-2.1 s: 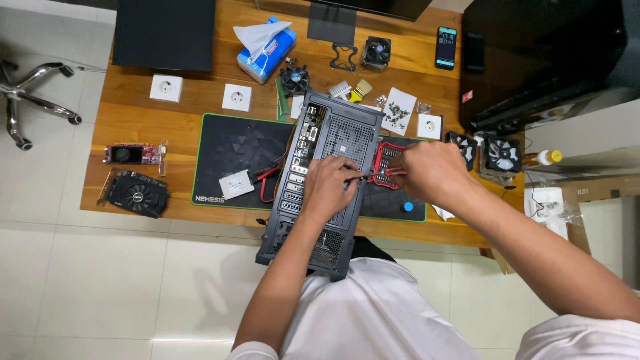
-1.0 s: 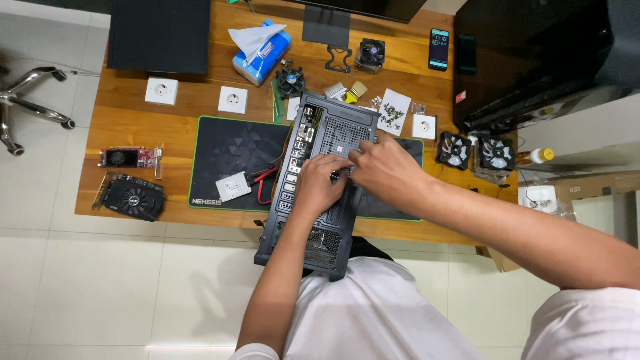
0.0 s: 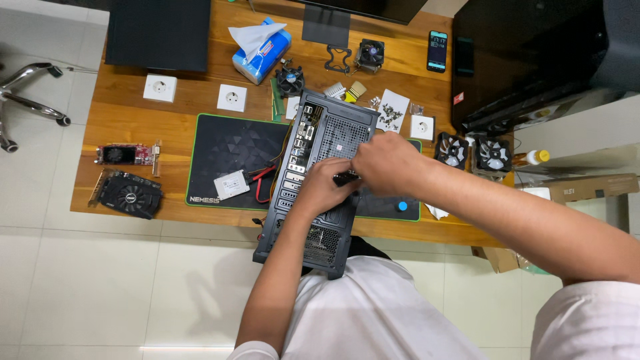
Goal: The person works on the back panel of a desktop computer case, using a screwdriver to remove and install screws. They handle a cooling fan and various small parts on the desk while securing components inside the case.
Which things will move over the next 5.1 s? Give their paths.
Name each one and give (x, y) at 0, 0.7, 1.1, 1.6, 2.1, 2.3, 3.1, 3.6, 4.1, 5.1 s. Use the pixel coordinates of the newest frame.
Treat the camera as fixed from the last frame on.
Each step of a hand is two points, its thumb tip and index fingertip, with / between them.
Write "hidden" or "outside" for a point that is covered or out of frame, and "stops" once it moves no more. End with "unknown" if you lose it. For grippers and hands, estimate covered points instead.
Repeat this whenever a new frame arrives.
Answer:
screwdriver with red and white striped handle: (352, 175) (371, 162) (378, 166) (384, 165) (373, 172) (378, 174) (377, 170) (370, 168) (382, 168) (377, 173)
left hand: (358, 182)/(362, 170) (356, 162)/(368, 151) (380, 171)/(378, 161) (379, 173)/(382, 158) (382, 177)/(382, 167) (382, 180)/(385, 166) (371, 171)/(381, 163) (372, 173)/(378, 162) (379, 181)/(379, 164) (359, 170)/(372, 152)
right hand: (367, 179)/(374, 172) (390, 159)/(391, 155) (385, 154)/(394, 150) (387, 172)/(408, 165) (391, 179)/(388, 160) (391, 182)/(406, 174) (383, 178)/(395, 171) (375, 173)/(386, 157) (386, 179)/(406, 168) (384, 172)/(395, 171)

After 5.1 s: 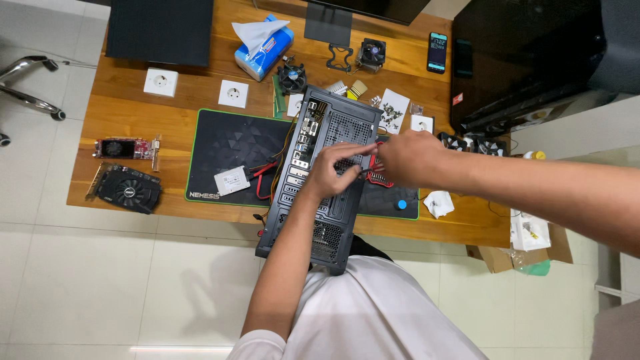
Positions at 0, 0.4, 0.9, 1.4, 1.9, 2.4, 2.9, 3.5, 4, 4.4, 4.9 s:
screwdriver with red and white striped handle: (378, 168) (367, 171) (364, 169) (374, 162) (372, 168) (366, 170) (368, 168) (367, 169) (365, 171) (362, 169) (371, 168)
left hand: (361, 165)/(374, 147) (353, 156)/(367, 141) (354, 156)/(366, 147) (353, 154)/(367, 144) (353, 155)/(369, 146) (353, 156)/(368, 147) (364, 174)/(371, 166) stops
right hand: (385, 168)/(396, 167) (387, 169)/(391, 176) (387, 162)/(388, 162) (374, 164)/(390, 158) (383, 164)/(398, 174) (386, 172)/(389, 176) (383, 163)/(385, 160) (378, 167)/(393, 178) (383, 176)/(391, 187) (386, 171)/(384, 171) (378, 179)/(385, 162)

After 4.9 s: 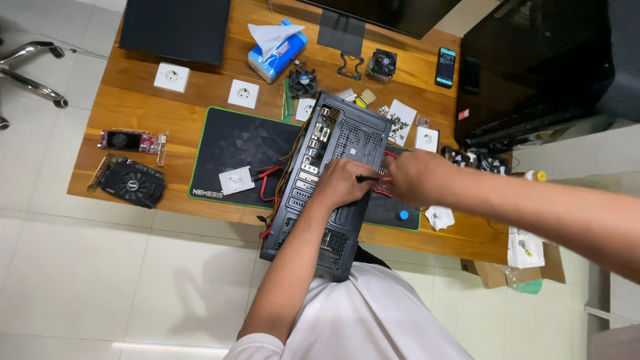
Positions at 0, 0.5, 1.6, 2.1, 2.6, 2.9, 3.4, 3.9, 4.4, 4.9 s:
screwdriver with red and white striped handle: (383, 179) (386, 181) (392, 180) (443, 221) (437, 225) (434, 217) (400, 178) (377, 155) (376, 150) (395, 160)
left hand: (374, 183)/(381, 179) (379, 186)/(383, 179) (375, 189)/(384, 173) (373, 184)/(391, 165) (376, 183)/(393, 168) (385, 201)/(399, 184) (380, 192)/(396, 186) (384, 187)/(397, 187) (383, 188)/(395, 186) (384, 194)/(396, 191)
right hand: (390, 190)/(397, 174) (398, 170)/(407, 186) (399, 190)/(413, 185) (439, 217)/(433, 219) (423, 219)/(425, 233) (420, 210)/(422, 224) (386, 179)/(390, 177) (375, 159)/(376, 155) (370, 156)/(373, 155) (386, 160)/(387, 162)

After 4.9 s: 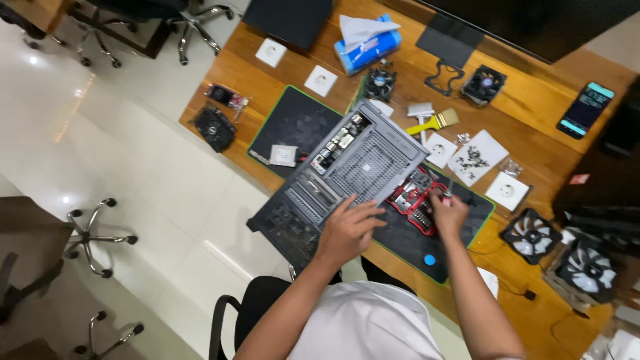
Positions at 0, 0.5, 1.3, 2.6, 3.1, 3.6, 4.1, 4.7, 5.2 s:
screwdriver with red and white striped handle: (447, 198) (449, 209) (427, 165) (431, 161) (434, 159) (430, 158) (427, 160) stops
left hand: (372, 224)/(384, 226) (376, 217)/(386, 218) (383, 178)/(392, 168) (390, 166)/(395, 162) (390, 165)/(396, 162) (388, 166)/(395, 163) (391, 169)/(396, 167) stops
right hand: (436, 193)/(436, 197) (413, 207)/(425, 197) (399, 172)/(414, 148) (415, 175)/(422, 143) (416, 171)/(429, 140) (406, 171)/(417, 145) (409, 172)/(414, 149) stops

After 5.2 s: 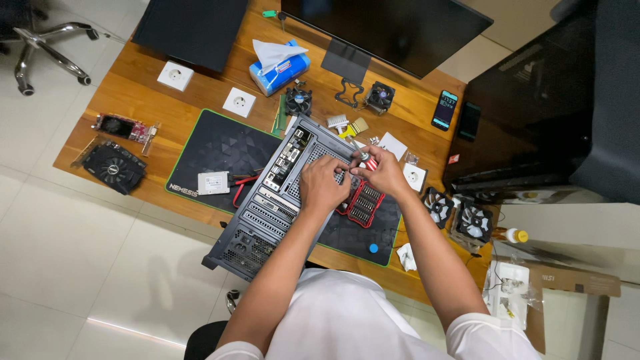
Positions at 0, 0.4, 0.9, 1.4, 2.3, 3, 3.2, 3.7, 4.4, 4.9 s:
screwdriver with red and white striped handle: (367, 160) (367, 162) (365, 165) (365, 163) (367, 163) (368, 161) (369, 161) (366, 162) (374, 163) (385, 181)
right hand: (352, 173)/(352, 153) (352, 173)/(355, 150) (349, 173)/(353, 151) (351, 173)/(359, 152) (351, 173)/(357, 153) (349, 174)/(356, 155) (350, 178)/(357, 156) (349, 174)/(355, 159) (358, 177)/(367, 152) (393, 191)/(383, 175)

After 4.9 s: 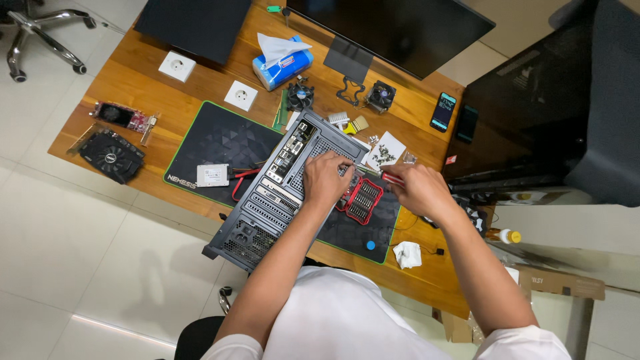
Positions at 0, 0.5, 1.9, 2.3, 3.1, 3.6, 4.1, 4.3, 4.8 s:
screwdriver with red and white striped handle: (386, 177) (383, 176) (360, 165) (354, 162) (368, 158) (370, 160) (371, 159) (376, 161) (366, 159)
left hand: (349, 168)/(350, 165) (352, 171)/(352, 165) (353, 168)/(352, 165) (350, 170)/(348, 163) (370, 163)/(371, 154) (364, 172)/(369, 150) (373, 163)/(371, 153) stops
right hand: (394, 187)/(384, 172) (393, 184)/(385, 171) (357, 156)/(373, 159) (374, 169)/(367, 166) (381, 156)/(386, 151) (368, 171)/(380, 162) (384, 167)/(391, 163) (384, 166)/(393, 165) (383, 159)/(384, 152)

